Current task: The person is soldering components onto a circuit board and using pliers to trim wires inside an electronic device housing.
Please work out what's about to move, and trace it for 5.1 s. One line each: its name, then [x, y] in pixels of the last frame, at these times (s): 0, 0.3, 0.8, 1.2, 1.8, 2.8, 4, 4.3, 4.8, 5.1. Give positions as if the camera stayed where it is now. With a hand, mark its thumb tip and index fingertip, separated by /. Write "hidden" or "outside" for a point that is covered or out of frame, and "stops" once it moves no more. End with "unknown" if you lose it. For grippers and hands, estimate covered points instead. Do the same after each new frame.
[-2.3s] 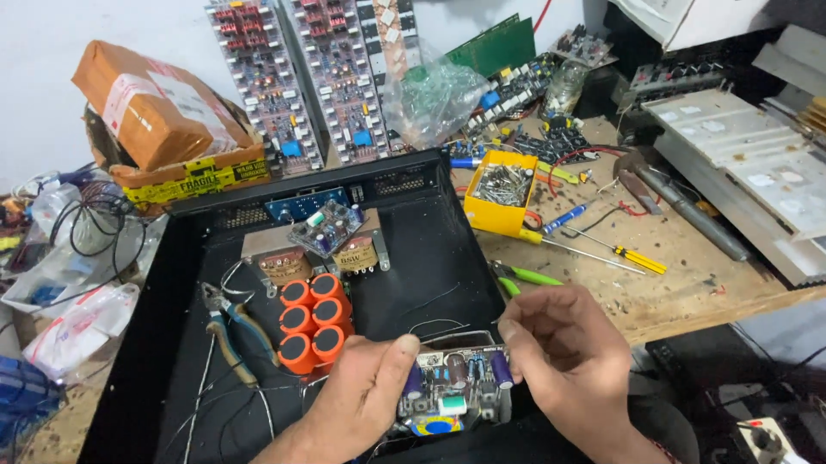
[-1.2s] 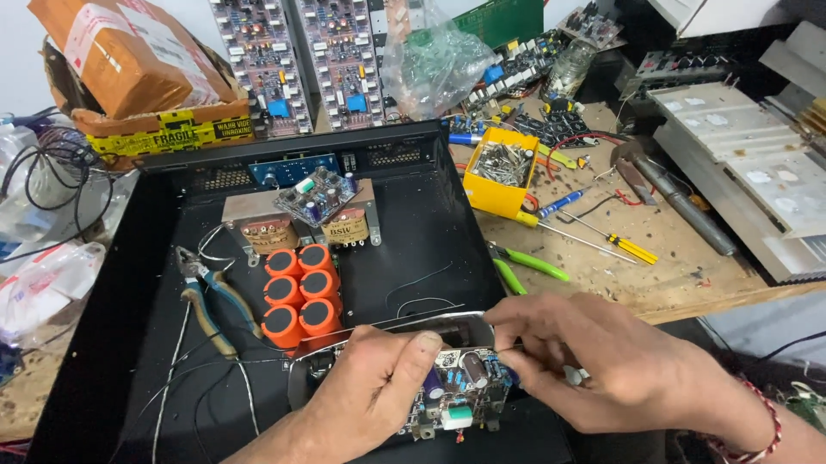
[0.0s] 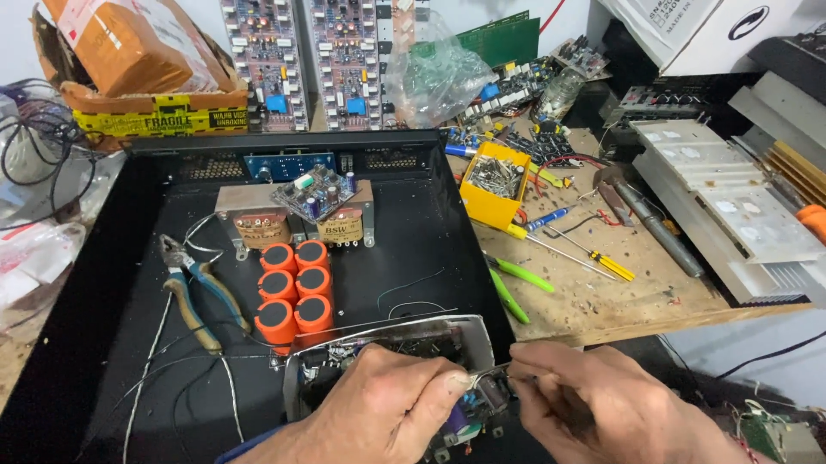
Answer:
blue circuit board with purple capacitors: [471, 407] [478, 409] [478, 423] [480, 420] [484, 422] [483, 388] [501, 387] [520, 396] [528, 407] [527, 407]
left hand: [458, 376]/[444, 404] [465, 382]/[462, 398] [467, 415]/[460, 401] [467, 412]/[455, 408] [465, 403]/[453, 407] [455, 357]/[446, 376] [501, 365]/[505, 343] [525, 391]/[522, 376] [541, 398]/[528, 387] [537, 398]/[528, 388]
right hand: [536, 391]/[524, 348] [529, 382]/[519, 344] [517, 393]/[488, 370] [523, 379]/[478, 368] [513, 377]/[486, 363] [532, 357]/[517, 322] [539, 380]/[528, 376] [544, 383]/[536, 382] [552, 403]/[551, 410] [557, 384]/[553, 388]

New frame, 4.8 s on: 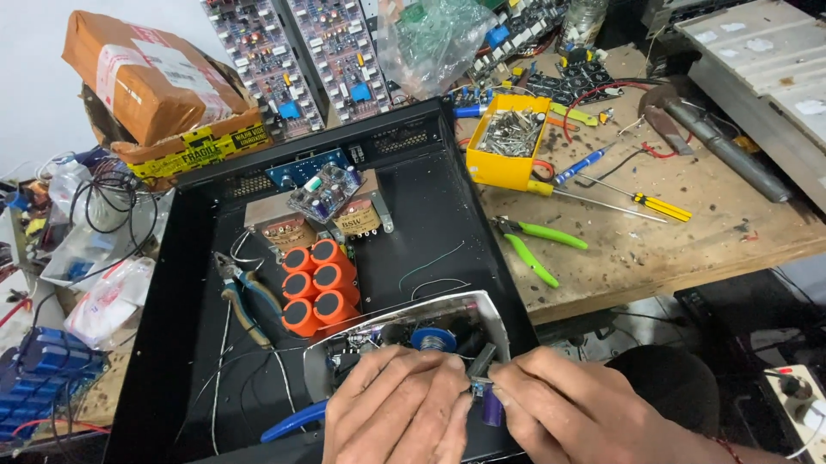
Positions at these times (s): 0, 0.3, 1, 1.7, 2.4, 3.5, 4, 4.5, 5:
blue circuit board with purple capacitors: [478, 391] [481, 390] [467, 387] [465, 398] [459, 389] [426, 390] [425, 397] [432, 396] [434, 395]
blue-handled flush cutters: [299, 419] [299, 419] [299, 419] [299, 419] [299, 419] [343, 425] outside outside outside
left hand: [471, 386]/[471, 372] [478, 384]/[474, 373] [455, 390]/[447, 356] [455, 404]/[451, 372] [431, 407]/[434, 361] outside/[328, 457] outside unknown
right hand: [515, 382]/[514, 389] [523, 363]/[519, 367] [515, 382]/[485, 387] [494, 413]/[485, 394] [508, 434]/[492, 392] [487, 418]/[475, 409] [477, 430]/[465, 418] [464, 444]/[464, 428] [460, 455]/[460, 435]

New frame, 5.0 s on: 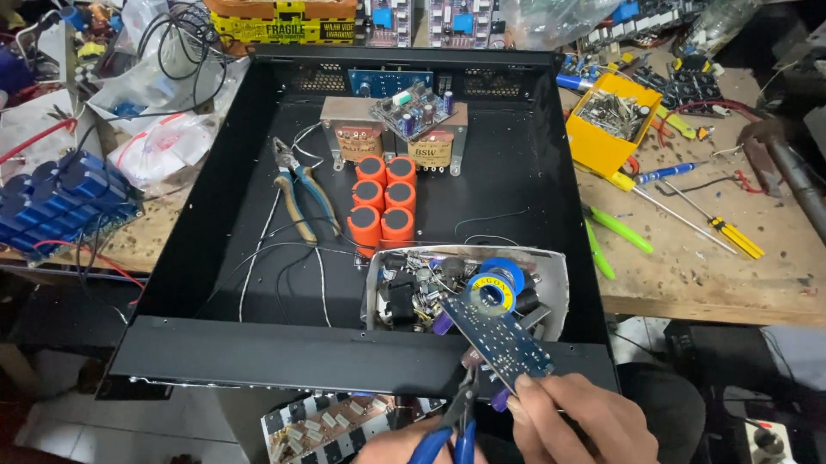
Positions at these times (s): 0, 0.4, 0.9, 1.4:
left hand: [471, 440]/[475, 454] [474, 446]/[465, 446] [468, 440]/[458, 435] [496, 388]/[492, 387]
right hand: [510, 401]/[518, 383] [507, 415]/[507, 385] [503, 416]/[499, 383] [498, 417]/[497, 385]

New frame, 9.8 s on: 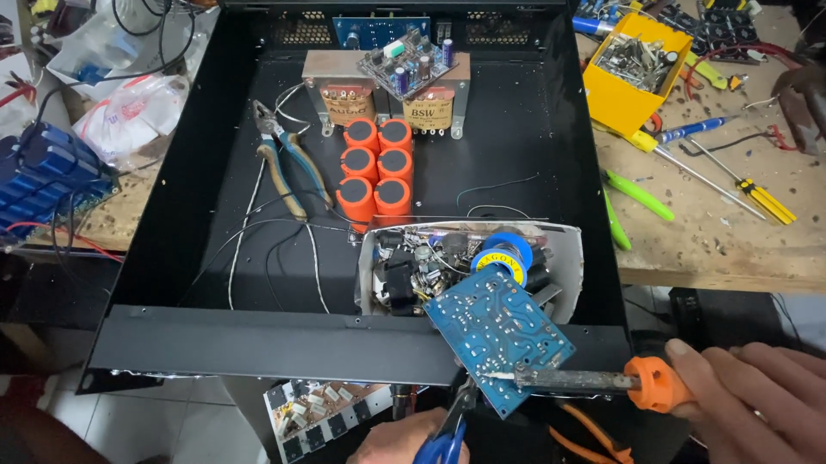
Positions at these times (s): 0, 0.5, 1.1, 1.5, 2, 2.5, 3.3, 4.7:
blue circuit board with purple capacitors: [499, 339] [501, 338] [502, 338] [505, 338] [501, 327] [497, 321] [491, 335] [502, 338]
blue-handled flush cutters: [452, 425] [453, 426] [452, 427] [459, 430] [464, 411] [465, 390] [435, 421] [446, 418]
orange-handled soldering iron: [641, 383] [647, 376] [652, 382] [653, 383] [669, 345] [680, 323] [662, 375] [657, 381]
left hand: [495, 404]/[481, 394] [469, 447]/[468, 437] [428, 453]/[464, 436] [465, 448]/[477, 447] [451, 436]/[461, 446] [446, 430]/[463, 423] outside [432, 449]/[439, 453]
right hand: [686, 396]/[678, 351] [682, 393]/[674, 337] [681, 404]/[679, 349] [684, 400]/[688, 350] [714, 359]/[701, 306] [707, 339]/[708, 290] [680, 419]/[712, 351] [685, 410]/[701, 354]

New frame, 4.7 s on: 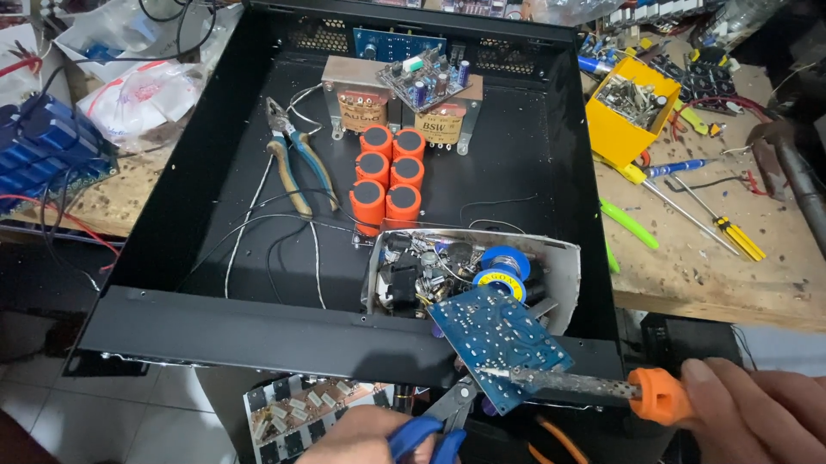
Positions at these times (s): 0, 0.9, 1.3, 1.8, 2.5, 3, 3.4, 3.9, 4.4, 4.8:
orange-handled soldering iron: [644, 393] [643, 390] [660, 371] [603, 314] [548, 318] [587, 266] [545, 309] [550, 350] [556, 342] [544, 345]
left hand: [425, 451]/[432, 456] [427, 452]/[431, 457] [424, 454]/[430, 456] [425, 452]/[431, 457] outside/[438, 450] [417, 457]/[429, 433] [410, 450]/[444, 450] [402, 436]/[443, 449] [404, 450]/[422, 462] [406, 441]/[424, 459]
right hand: [668, 422]/[686, 368] [659, 426]/[683, 365] [700, 377]/[711, 341] [609, 357]/[619, 324] [553, 359]/[567, 307] [591, 305]/[600, 273] [544, 340]/[558, 329] [536, 361]/[534, 327] [519, 359]/[537, 332] [521, 363]/[533, 334]

